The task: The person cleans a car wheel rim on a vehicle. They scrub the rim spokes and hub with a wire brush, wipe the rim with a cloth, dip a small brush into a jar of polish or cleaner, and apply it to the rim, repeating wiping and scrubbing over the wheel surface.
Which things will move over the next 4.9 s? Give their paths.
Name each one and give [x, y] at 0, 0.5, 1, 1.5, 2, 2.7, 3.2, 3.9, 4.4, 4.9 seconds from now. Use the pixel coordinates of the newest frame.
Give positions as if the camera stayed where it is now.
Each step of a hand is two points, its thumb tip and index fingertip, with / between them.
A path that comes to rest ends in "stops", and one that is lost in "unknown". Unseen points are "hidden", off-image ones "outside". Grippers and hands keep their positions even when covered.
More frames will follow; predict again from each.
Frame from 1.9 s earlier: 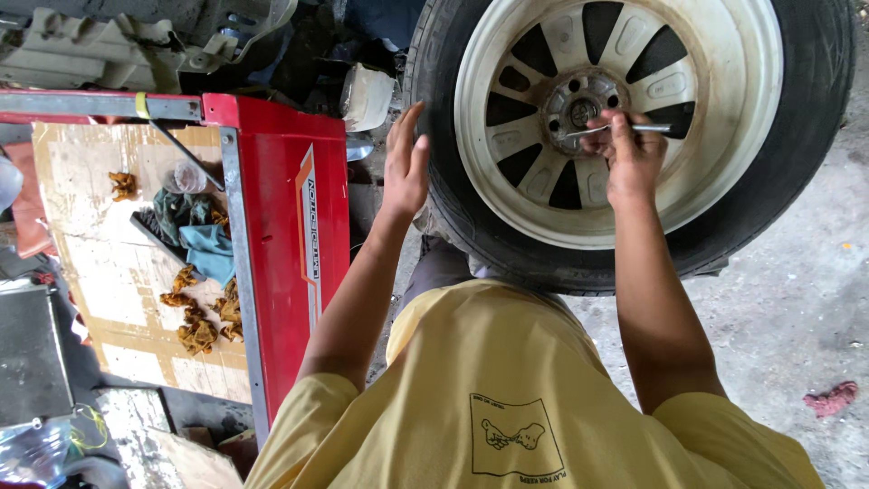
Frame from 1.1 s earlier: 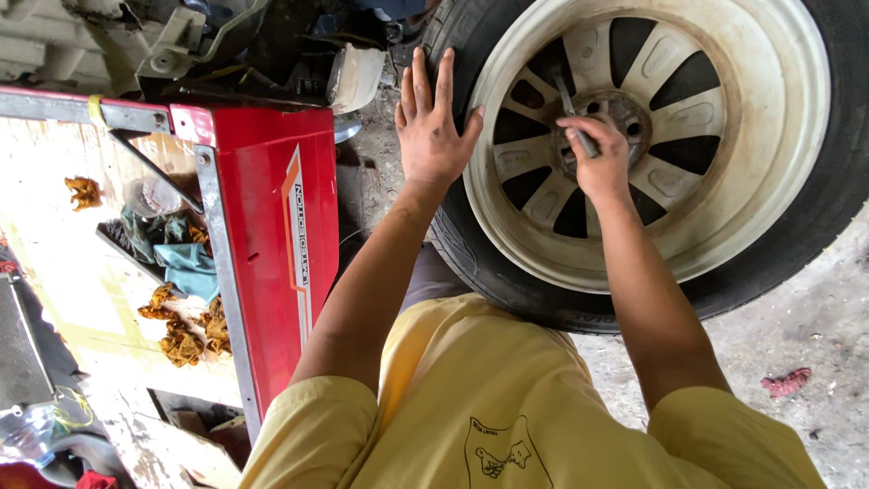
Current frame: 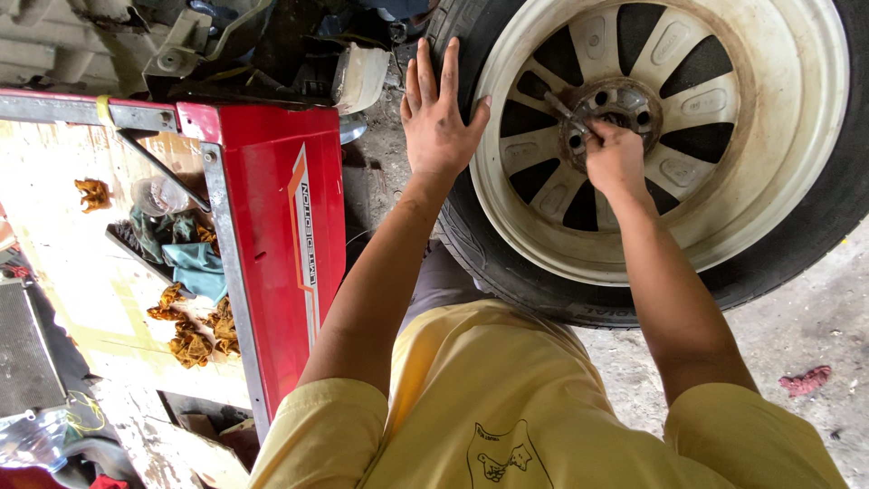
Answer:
small wire brush with gray handle: [570, 117] [547, 97] [565, 107] [559, 108] [561, 108] [564, 108] [562, 106] [575, 105] stops
left hand: [486, 102]/[450, 40] [483, 103]/[448, 41] [485, 99]/[449, 35] [485, 106]/[450, 42] [485, 110]/[450, 45] [487, 106]/[450, 44] [489, 110]/[454, 47] [496, 103]/[460, 39] [497, 111]/[462, 44] [467, 107]/[462, 70]
right hand: [586, 130]/[583, 115] [567, 120]/[563, 105] [568, 120]/[566, 107] [561, 132]/[562, 133] [561, 134]/[560, 136] [568, 129]/[568, 130] [571, 131]/[572, 136] [579, 129]/[580, 132] [569, 124]/[570, 130] [569, 117]/[554, 96]

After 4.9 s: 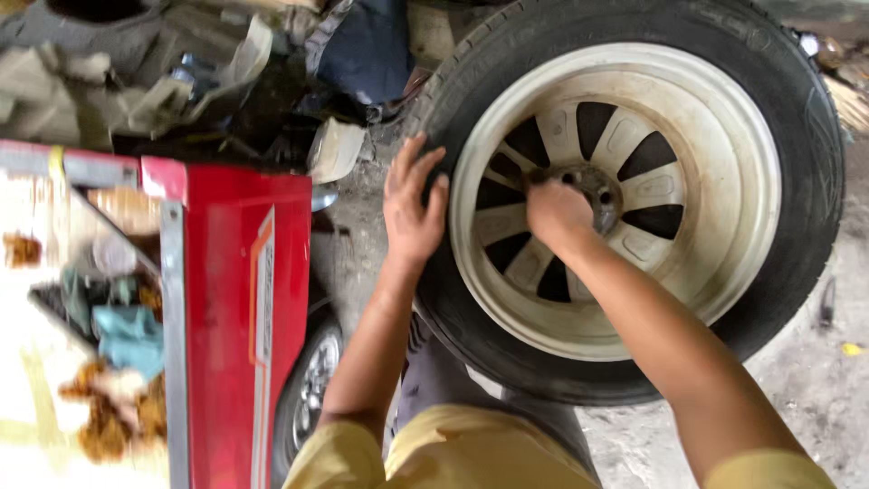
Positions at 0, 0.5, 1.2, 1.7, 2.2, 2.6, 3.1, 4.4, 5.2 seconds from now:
small wire brush with gray handle: [538, 181] [498, 162] [513, 165] [505, 163] [513, 171] [506, 164] [505, 160] [506, 162] [533, 179]
left hand: [444, 177]/[441, 145] [443, 145]/[435, 144] [432, 148]/[433, 150] [440, 150]/[440, 152] [441, 155]/[442, 159] [438, 151]/[440, 154] [438, 147]/[440, 151] [451, 216]/[423, 161] [458, 224]/[428, 163]
right hand: [537, 192]/[522, 172] [504, 174]/[506, 170] [527, 175]/[525, 172] [528, 178]/[518, 170] [534, 184]/[527, 185] [530, 180]/[526, 185] [529, 176]/[523, 177] [517, 174]/[506, 162] [530, 192]/[522, 181]

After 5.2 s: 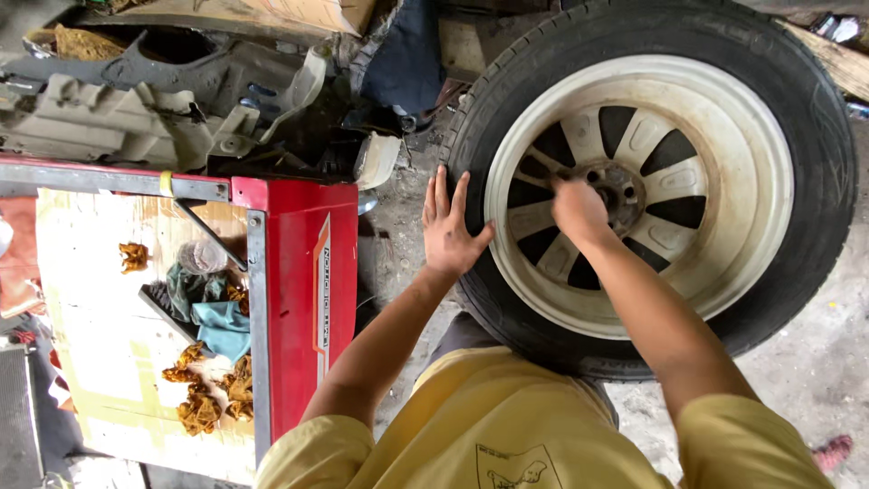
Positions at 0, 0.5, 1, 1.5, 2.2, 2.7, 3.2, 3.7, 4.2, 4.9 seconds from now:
small wire brush with gray handle: [559, 181] [538, 181] [544, 179] [533, 184] [539, 180] [552, 178] [554, 178] [559, 183] [559, 188] [551, 175]
right hand: [557, 193]/[549, 183] [543, 196]/[538, 190] [545, 191]/[534, 179] [539, 194]/[532, 175] [544, 193]/[539, 189] [560, 193]/[560, 196] [558, 194]/[560, 199] [557, 194]/[555, 191] [560, 206]/[561, 205] [555, 198]/[560, 204]

